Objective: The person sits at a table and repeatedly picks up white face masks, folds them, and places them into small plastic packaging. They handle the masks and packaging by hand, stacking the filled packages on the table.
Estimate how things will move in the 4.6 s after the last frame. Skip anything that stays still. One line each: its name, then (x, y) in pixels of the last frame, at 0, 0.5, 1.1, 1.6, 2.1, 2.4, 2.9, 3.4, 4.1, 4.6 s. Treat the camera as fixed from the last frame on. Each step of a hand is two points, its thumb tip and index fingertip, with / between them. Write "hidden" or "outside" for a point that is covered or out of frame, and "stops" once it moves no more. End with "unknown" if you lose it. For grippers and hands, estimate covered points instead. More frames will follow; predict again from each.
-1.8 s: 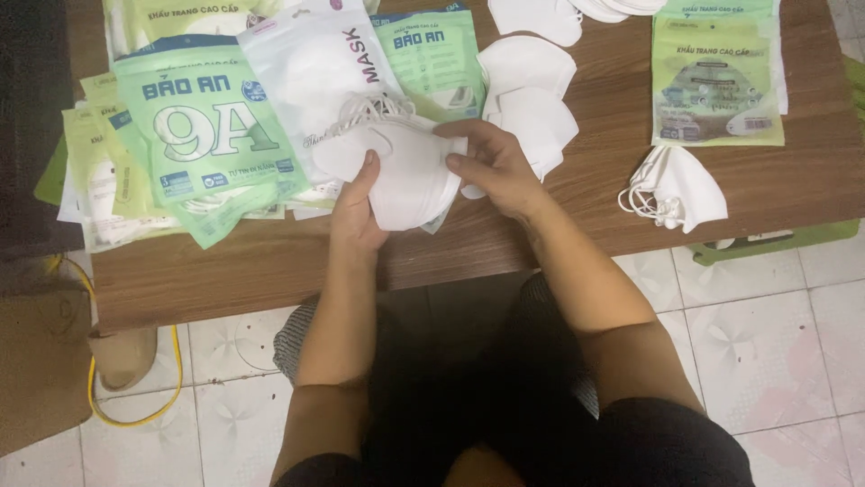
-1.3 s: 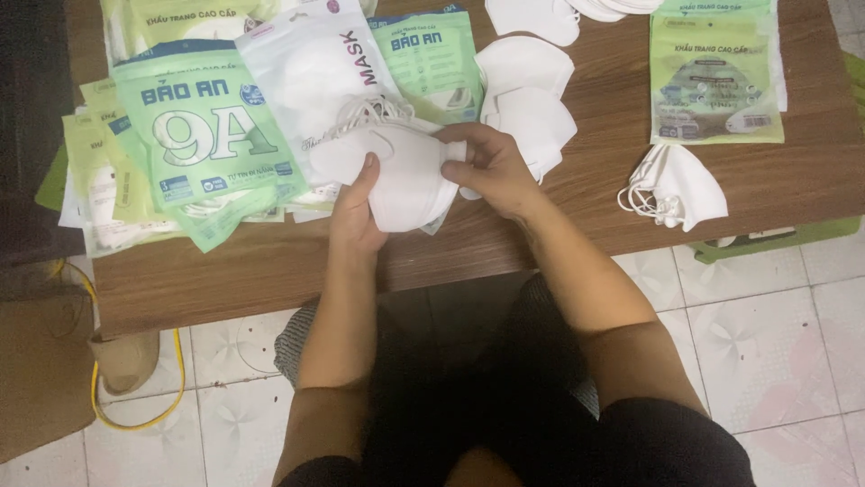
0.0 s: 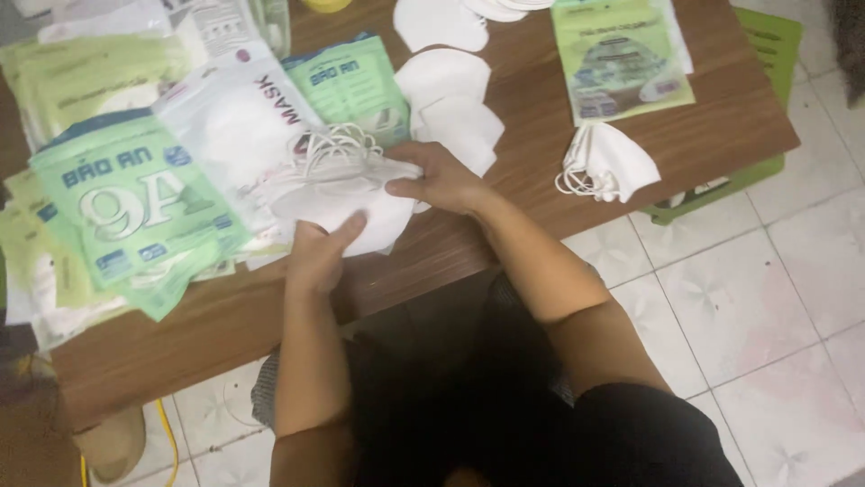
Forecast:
stack of white face masks: (346, 203) (216, 188) (192, 195) (136, 229) (315, 193) (416, 121) (471, 98) (451, 99) (379, 196) (371, 208)
yellow-green mask pouch: (620, 60) (620, 60) (603, 60) (372, 153) (373, 230) (339, 213) (353, 209) (327, 203) (251, 195) (285, 185)
left hand: (385, 202)/(353, 196) (242, 207)/(252, 179) (224, 212)/(241, 193) (180, 246)/(192, 218) (338, 205)/(317, 235) (404, 218)/(378, 186) (441, 229)/(416, 197) (385, 214)/(370, 178) (314, 206)/(305, 189) (327, 200)/(328, 188)
right hand: (386, 185)/(382, 154) (543, 116)/(568, 87) (589, 81)/(591, 83) (380, 110)/(378, 105) (353, 207)/(339, 173) (438, 129)/(451, 114) (491, 103)/(501, 82) (476, 112)/(483, 79) (398, 188)/(401, 162) (371, 202)/(375, 188)

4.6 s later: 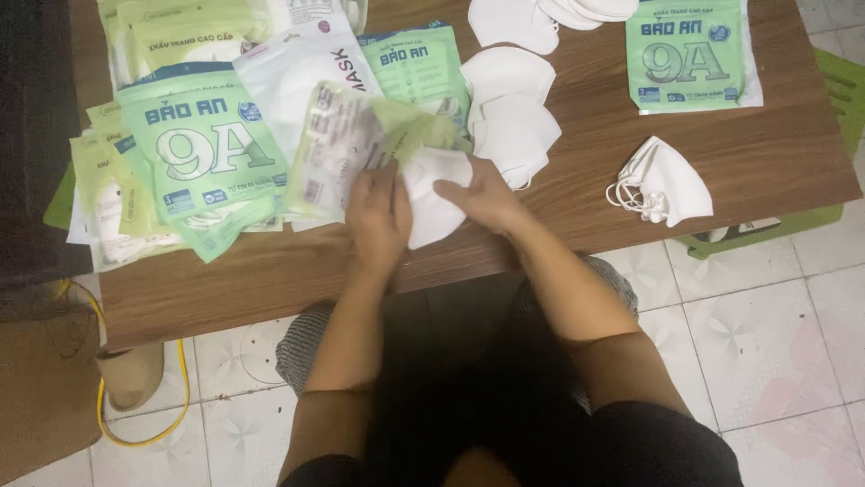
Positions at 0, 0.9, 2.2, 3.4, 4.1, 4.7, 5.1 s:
stack of white face masks: (430, 189) (404, 179) hidden hidden hidden hidden hidden
yellow-green mask pouch: (362, 152) (399, 180) (240, 55) (264, 81) stops
white folded face mask: (520, 124) (520, 124) (520, 124) (520, 124) (504, 127) (564, 100) (459, 214)
left hand: (394, 173)/(396, 162) (464, 217)/(455, 196) (301, 143)/(306, 113) (449, 198)/(451, 174) (446, 207)/(444, 197) (426, 173)/(428, 162) (440, 190)/(445, 181)
right hand: (432, 183)/(437, 171) (435, 174)/(433, 157) (500, 138)/(503, 123) (486, 151)/(513, 83) (495, 149)/(520, 83) (579, 97)/(586, 88) (468, 186)/(467, 177)

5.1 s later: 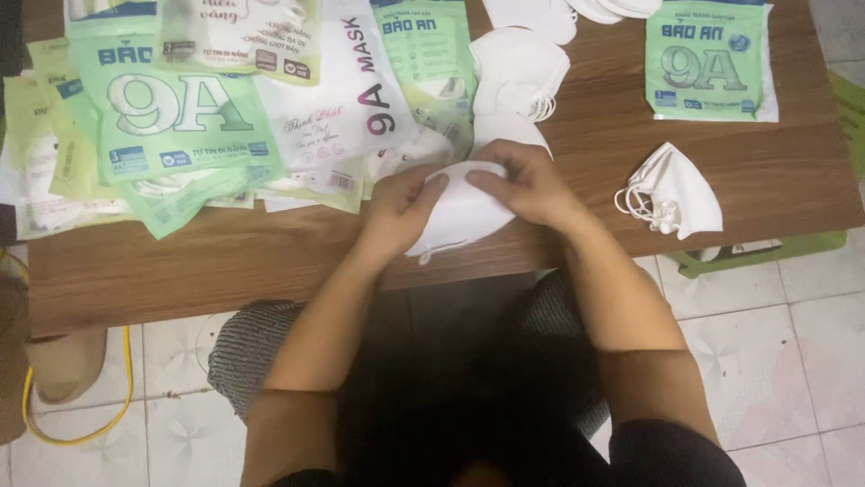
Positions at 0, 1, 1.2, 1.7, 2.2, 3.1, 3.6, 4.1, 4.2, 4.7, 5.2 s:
white folded face mask: (459, 207) (416, 163) (424, 161) hidden hidden hidden hidden hidden hidden hidden hidden
white folded face mask: (507, 130) (510, 137) (506, 193) (462, 186) (453, 181) (440, 175) (445, 173) (445, 174) (443, 175) (439, 183) (431, 184)
pile of white masks with ear loops: (519, 70) (519, 70) (519, 70) (519, 70) (519, 70) (528, 131) (529, 133) (526, 141) (528, 141) (545, 143) (561, 96)
left hand: (441, 177)/(446, 168) (375, 147)/(386, 140) (399, 151)/(407, 145) (426, 172)/(436, 166) (425, 170)/(433, 176) (403, 162)/(406, 154) (402, 160)/(410, 156) (401, 158)/(413, 159) (403, 158)/(411, 153) (396, 160)/(406, 174) (389, 156)/(398, 177)
right hand: (472, 176)/(471, 167) (531, 125)/(527, 119) (503, 174)/(498, 169) (462, 167)/(466, 159) (458, 150)/(460, 148) (536, 111)/(547, 95) (526, 139)/(573, 69) (497, 116)/(549, 83) (493, 128)/(532, 79) (519, 140)/(521, 57) (597, 88)/(656, 40)

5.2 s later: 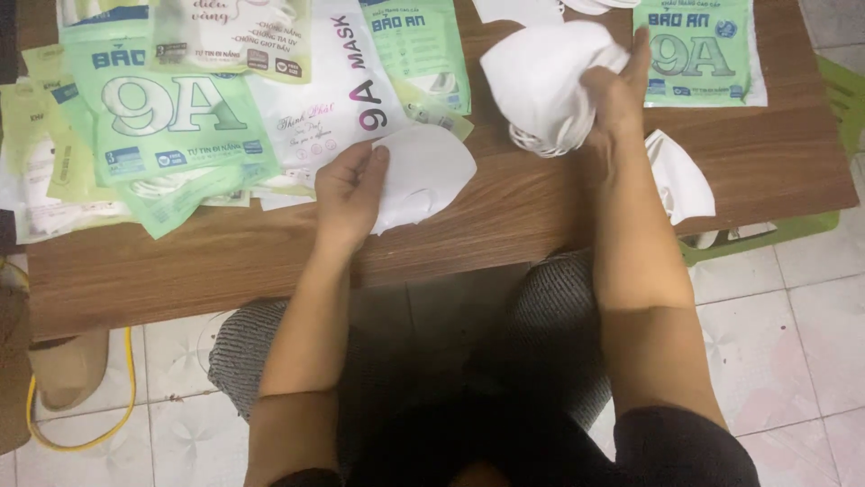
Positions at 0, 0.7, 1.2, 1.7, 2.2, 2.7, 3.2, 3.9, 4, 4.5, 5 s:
white folded face mask: (422, 173) (422, 173) (402, 161) hidden hidden hidden hidden hidden hidden hidden hidden
pile of white masks with ear loops: (551, 88) (539, 112) (541, 109) (545, 103) (545, 103) (545, 103) (545, 103) (545, 103) (545, 103) (545, 103) (538, 105)
white folded face mask: hidden (507, 102) (509, 97) (424, 159) (416, 168) (416, 169) (428, 174) (454, 204) (450, 203) (427, 181) (408, 168)
left hand: (381, 151)/(391, 171) (382, 152)/(395, 152) (363, 143)/(374, 157) (370, 142)/(380, 137) (365, 141)/(379, 138) (360, 140)/(374, 140) (364, 143)/(367, 165) (392, 148)/(401, 146) (403, 156)/(410, 156) (403, 163)/(402, 156) (366, 144)/(373, 136)
right hand: (587, 78)/(643, 29) (504, 113)/(541, 45) (540, 71)/(545, 71) (452, 127)/(452, 125) (435, 151)/(435, 146) (459, 133)/(437, 113) (484, 151)/(457, 144) (457, 160)/(456, 156) (455, 162)/(454, 159) (483, 115)/(483, 118) (546, 104)/(569, 62)

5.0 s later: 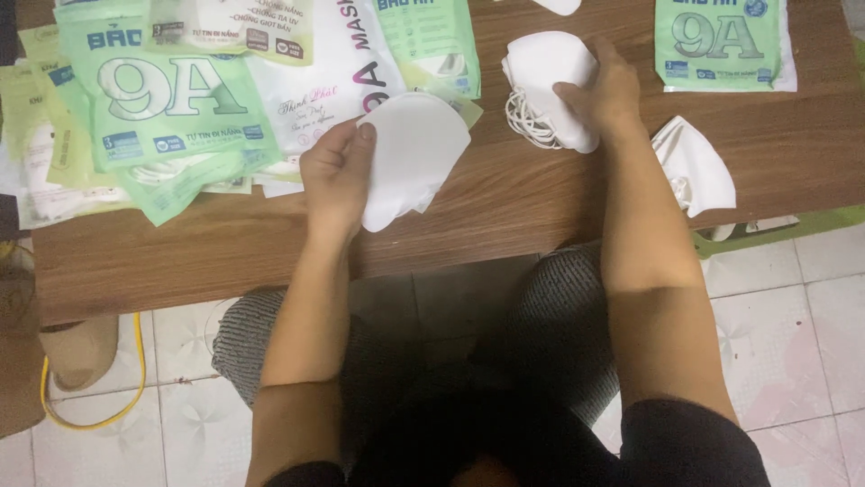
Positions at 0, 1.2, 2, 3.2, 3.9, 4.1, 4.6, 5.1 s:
pile of white masks with ear loops: (549, 88) (552, 123) (597, 118) stops
white folded face mask: hidden hidden (558, 111) (463, 195) (422, 159) (417, 165) (446, 176) (450, 175)
left hand: (368, 129)/(375, 120) (370, 126)/(379, 117) (377, 132)/(385, 121) (425, 149)/(428, 143) (375, 129)/(382, 119) (373, 129)/(382, 121) (412, 154)/(419, 141) (417, 153)/(421, 140)
right hand: (558, 87)/(584, 42) (546, 91)/(548, 48) (538, 116)/(565, 71) (454, 149)/(452, 139) (434, 165)/(425, 137) (437, 164)/(427, 148) (556, 131)/(585, 76) (536, 119)/(570, 86)

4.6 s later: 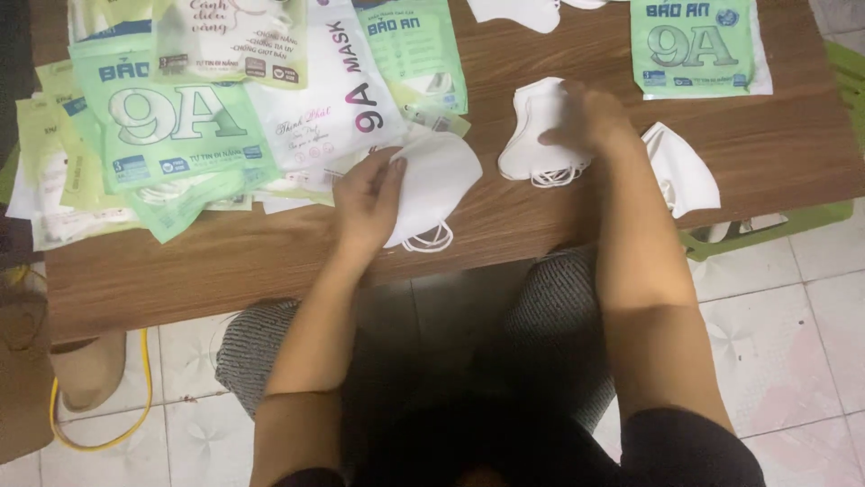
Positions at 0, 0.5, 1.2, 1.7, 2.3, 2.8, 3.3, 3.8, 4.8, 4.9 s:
white folded face mask: (431, 184) (435, 184) (436, 179) (421, 167) hidden hidden hidden hidden hidden hidden
white folded face mask: hidden (533, 120) (530, 125) (514, 167) (452, 203) (429, 178) (438, 183) (418, 170) (417, 179) (417, 179)
left hand: (398, 164)/(405, 152) (403, 164)/(407, 152) (402, 162)/(403, 151) (389, 156)/(393, 146) (424, 171)/(423, 163) (397, 157)/(397, 145) (417, 182)/(429, 166) (400, 175)/(410, 158) stops
right hand: (538, 140)/(564, 88) (519, 130)/(551, 98) (522, 129)/(544, 104) (513, 140)/(507, 125) (445, 171)/(442, 155) (435, 186)/(438, 130) (461, 150)/(453, 135) (523, 145)/(547, 98) (523, 137)/(539, 107) (538, 133)/(542, 104)

